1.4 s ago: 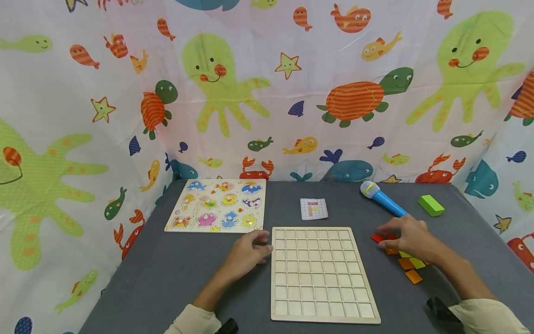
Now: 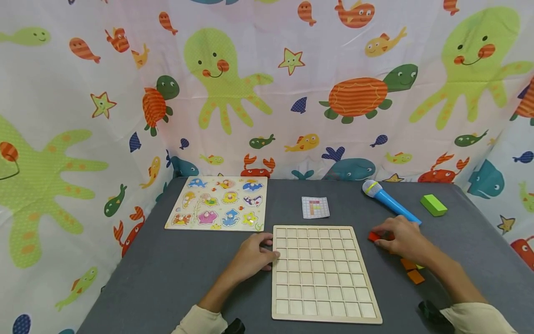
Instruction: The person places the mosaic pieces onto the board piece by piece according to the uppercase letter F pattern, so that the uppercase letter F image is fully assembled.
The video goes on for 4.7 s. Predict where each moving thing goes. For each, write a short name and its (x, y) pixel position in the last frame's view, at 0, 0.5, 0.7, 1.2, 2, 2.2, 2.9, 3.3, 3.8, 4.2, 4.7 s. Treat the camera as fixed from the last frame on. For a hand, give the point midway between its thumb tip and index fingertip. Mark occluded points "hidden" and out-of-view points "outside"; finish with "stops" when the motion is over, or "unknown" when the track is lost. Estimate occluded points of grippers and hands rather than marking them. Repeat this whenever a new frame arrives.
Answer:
red square mosaic tile: (373, 237) (361, 237) (355, 236) (338, 236) (315, 238) (311, 239) (304, 243) stops
right hand: (373, 237) (360, 236) (354, 237) (338, 237) (315, 238) (312, 239) (305, 241) (305, 241) (307, 239) (322, 237) (344, 237)

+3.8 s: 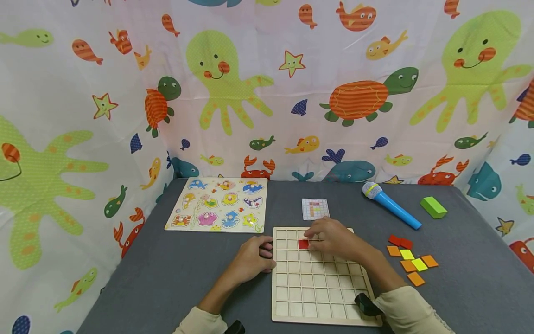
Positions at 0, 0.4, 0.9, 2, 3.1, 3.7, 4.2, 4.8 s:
red square mosaic tile: (395, 239) (395, 239) (395, 239) (395, 239) (395, 238) (391, 237) (379, 235) (359, 232)
right hand: (307, 241) (323, 238) (344, 238) (384, 239) (394, 238) (392, 238) (378, 235) (360, 231)

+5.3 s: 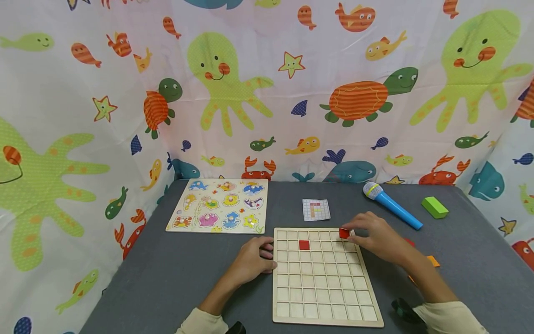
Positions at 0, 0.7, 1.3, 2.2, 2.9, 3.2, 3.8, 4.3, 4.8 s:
red square mosaic tile: (344, 233) (328, 238) (319, 241) (316, 244) stops
right hand: (345, 233) (329, 238) (320, 240) (316, 242) (317, 240) (324, 239) (348, 238) (366, 238) (387, 239)

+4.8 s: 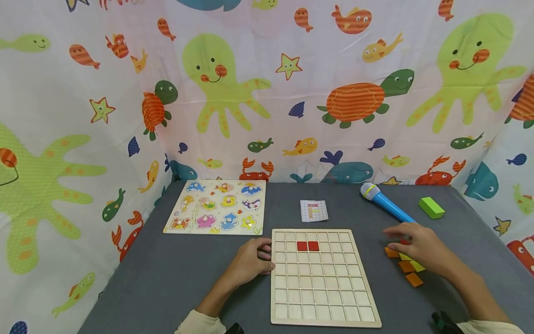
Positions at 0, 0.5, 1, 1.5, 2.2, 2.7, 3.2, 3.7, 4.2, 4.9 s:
red square mosaic tile: (405, 242) (405, 242) (405, 244) (405, 244) (401, 243) (382, 239) (364, 239) (347, 238) (333, 240) (324, 245)
right hand: (385, 239) (401, 241) (403, 243) (403, 244) (400, 243) (381, 241) (363, 238) (347, 237) (333, 239) (324, 242)

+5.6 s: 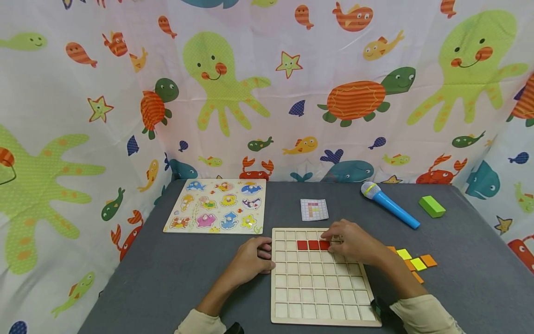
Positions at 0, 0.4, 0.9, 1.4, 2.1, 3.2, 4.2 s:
orange square mosaic tile: (429, 261) (429, 261) (429, 261) hidden hidden (432, 264) (401, 253)
right hand: (325, 242) (327, 242) (344, 243) (369, 242) (407, 249) (425, 258) (396, 252)

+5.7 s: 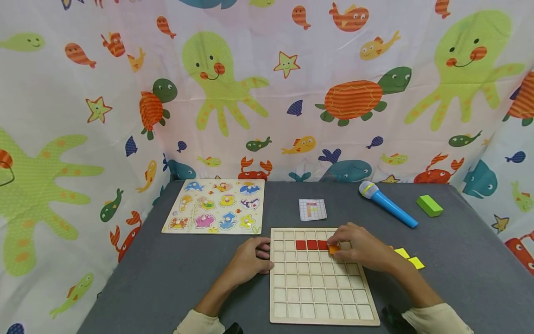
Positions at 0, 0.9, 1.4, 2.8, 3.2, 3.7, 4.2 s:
orange square mosaic tile: (334, 250) (309, 253) (302, 254) stops
right hand: (330, 248) (307, 252) (300, 253) (329, 249) (347, 248) (366, 247) (381, 247)

